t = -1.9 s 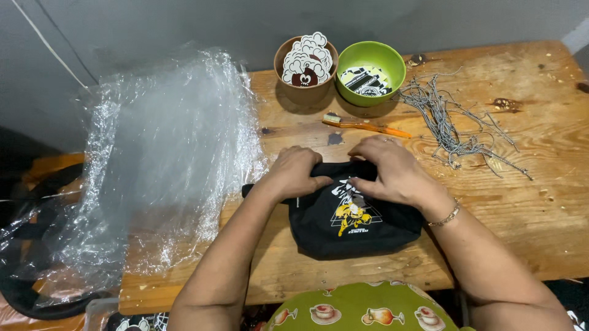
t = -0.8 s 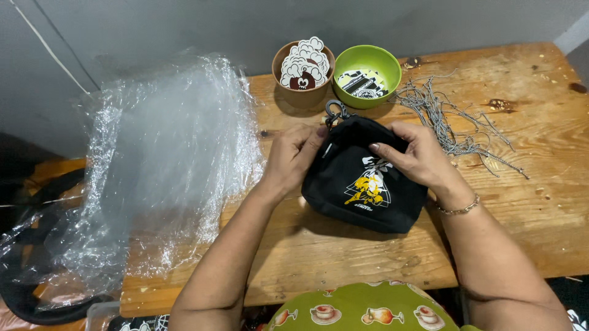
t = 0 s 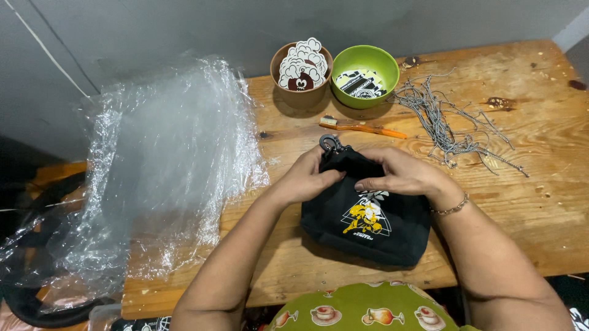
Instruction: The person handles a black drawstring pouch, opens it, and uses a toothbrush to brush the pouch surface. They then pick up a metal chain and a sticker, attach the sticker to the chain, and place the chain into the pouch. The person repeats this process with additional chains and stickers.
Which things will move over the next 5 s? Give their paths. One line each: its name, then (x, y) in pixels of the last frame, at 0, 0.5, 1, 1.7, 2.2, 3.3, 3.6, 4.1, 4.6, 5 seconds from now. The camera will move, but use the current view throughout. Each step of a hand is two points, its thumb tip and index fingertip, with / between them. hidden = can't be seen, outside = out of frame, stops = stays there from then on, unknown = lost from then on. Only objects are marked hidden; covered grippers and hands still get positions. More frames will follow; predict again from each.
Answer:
left hand: (341, 174)/(345, 159) (346, 170)/(348, 154) (342, 162)/(339, 142) (339, 161)/(344, 144) (335, 167)/(329, 151) (346, 174)/(341, 164) (350, 168)/(342, 159) (352, 174)/(340, 171) (338, 139)/(313, 151) (348, 185)/(338, 176)
right hand: (355, 188)/(343, 171) (364, 193)/(360, 184) (363, 190)/(359, 177) (363, 189)/(359, 172) (350, 179)/(351, 156) (352, 182)/(354, 168) (355, 179)/(359, 175) (352, 189)/(349, 150) (357, 174)/(358, 171) (344, 179)/(346, 175)

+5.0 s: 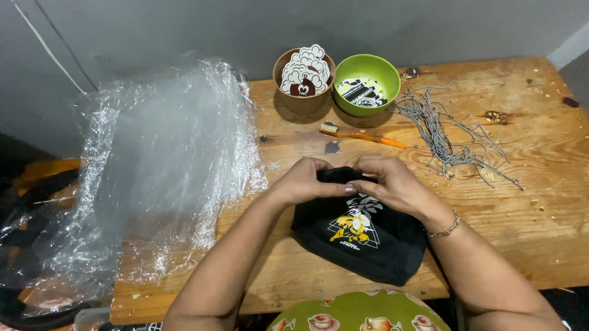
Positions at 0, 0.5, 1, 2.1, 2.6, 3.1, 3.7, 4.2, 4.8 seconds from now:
black pouch with yellow and white print: (357, 223) (362, 220) (367, 223) (358, 223) (355, 217) (338, 192) (331, 175) stops
left hand: (348, 193)/(337, 183) (347, 196)/(345, 180) (351, 190)/(349, 152) (345, 187)/(336, 185) (338, 177)/(332, 172) (319, 157)/(310, 144) (348, 179)/(326, 143) (340, 183)/(333, 149) (340, 190)/(334, 152)
right hand: (345, 186)/(347, 182) (360, 200)/(354, 178) (359, 206)/(375, 196) (353, 193)/(357, 185) (344, 182)/(344, 176) (341, 166)/(338, 143) (330, 191)/(338, 151) (339, 181)/(344, 148) (319, 194)/(341, 152)

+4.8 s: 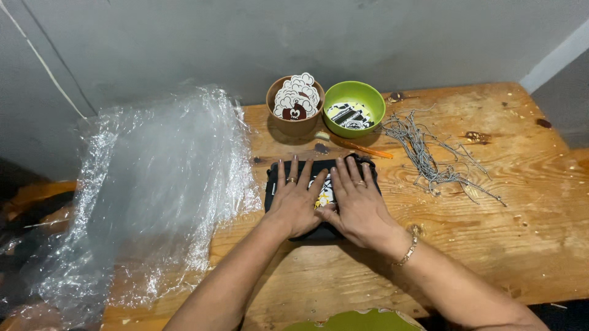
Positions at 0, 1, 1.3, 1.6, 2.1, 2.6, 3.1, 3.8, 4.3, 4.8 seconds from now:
black pouch with yellow and white print: (321, 198) (322, 199) (322, 198) (322, 198) (323, 202) (322, 210) (323, 210) (320, 212) stops
left hand: (332, 209)/(325, 172) (335, 206)/(326, 174) (335, 207)/(328, 170) (337, 204)/(324, 170) (334, 212)/(323, 174) (344, 166)/(337, 166) (348, 157)/(355, 144) (353, 165)/(352, 161) (352, 172)/(349, 171) (357, 173)/(354, 166)
right hand: (311, 213)/(332, 172) (329, 204)/(340, 180) (335, 198)/(340, 172) (328, 205)/(347, 171) (358, 177)/(368, 154) (358, 187)/(366, 172) (358, 179)/(362, 161) (357, 173)/(357, 161) stops

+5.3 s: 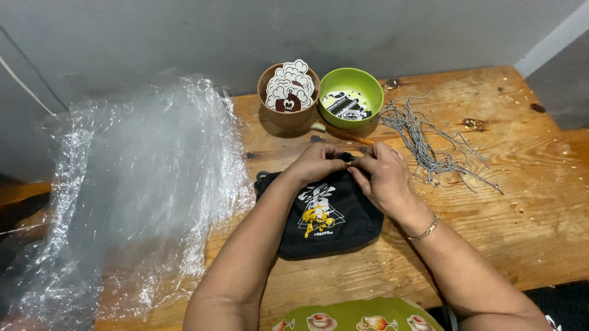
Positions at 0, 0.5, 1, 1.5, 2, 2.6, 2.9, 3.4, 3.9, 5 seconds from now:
left hand: (346, 165)/(344, 164) (344, 160)/(352, 144) (343, 156)/(351, 147) (344, 158)/(350, 147) (342, 157)/(342, 161) (345, 160)/(341, 168) (353, 175)/(345, 170) (356, 168)/(352, 156) (354, 175)/(350, 172) (351, 167)/(352, 169)
right hand: (351, 170)/(355, 166) (347, 168)/(346, 162) (351, 164)/(350, 161) (347, 167)/(350, 162) (346, 171)/(348, 164) (355, 160)/(357, 162) (355, 159)/(359, 162) (355, 152)/(354, 155) (360, 155)/(358, 158) (394, 138)/(402, 120)

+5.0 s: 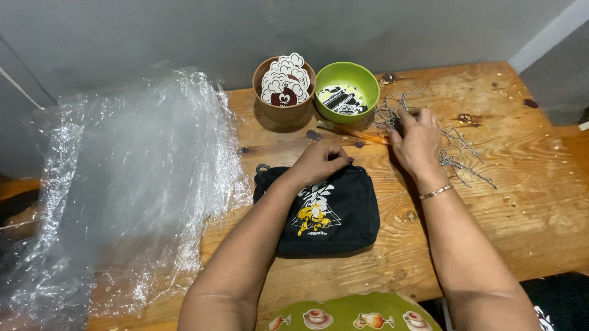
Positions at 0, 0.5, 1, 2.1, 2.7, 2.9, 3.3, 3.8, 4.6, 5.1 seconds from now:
orange toothbrush: (354, 133) (363, 145) stops
single thin metal chain: hidden hidden (376, 128) (369, 152) (361, 155) (366, 144) (360, 116) hidden hidden (375, 158)
skull and crossbones sticker tag: hidden hidden hidden hidden hidden hidden (285, 96) (284, 94) (299, 80) (354, 184)
left hand: (348, 161)/(349, 164) (348, 162)/(349, 164) (349, 162)/(351, 163) (354, 164)/(354, 166) (355, 164)/(355, 166) (354, 162)/(354, 165) (355, 163)/(353, 166) (355, 162)/(355, 166) (356, 161)/(354, 167) (351, 138)/(355, 155)
right hand: (390, 133)/(398, 115) (382, 151)/(381, 147) (390, 128)/(389, 129) (375, 156)/(369, 155) (362, 154)/(359, 153) (371, 144)/(369, 145) (364, 126)/(357, 108) (292, 98)/(311, 86) (318, 74)/(322, 78) (368, 171)/(373, 175)

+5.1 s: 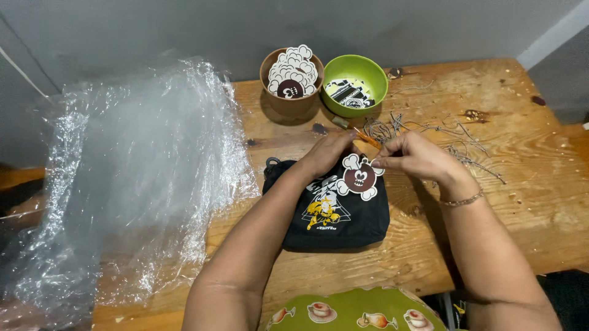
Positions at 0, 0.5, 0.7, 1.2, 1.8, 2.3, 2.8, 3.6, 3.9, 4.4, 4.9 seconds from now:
single thin metal chain: (380, 153) (372, 152) (374, 144) (367, 156) (365, 157) (374, 152) (369, 150) (376, 145) stops
skull and crossbones sticker tag: (360, 177) (357, 172) (358, 172) (357, 171) (359, 176) (359, 176) (361, 159) (367, 146) stops
left hand: (357, 131)/(360, 149) (363, 164)/(364, 158) (362, 164)/(362, 159) (363, 162)/(362, 157) (363, 167)/(364, 158) (366, 182)/(356, 156) (364, 158)/(367, 141) (369, 149)/(372, 136) (368, 151)/(374, 137) (371, 154)/(376, 139) (373, 152)/(375, 143)
right hand: (374, 166)/(378, 169) (369, 160)/(370, 157) (377, 150)/(370, 146) (371, 157)/(371, 157) (367, 159)/(375, 163) (378, 157)/(379, 158) (372, 156)/(379, 156) (377, 152)/(384, 155) (377, 153)/(385, 156) (378, 150)/(383, 153) (380, 148)/(381, 148)

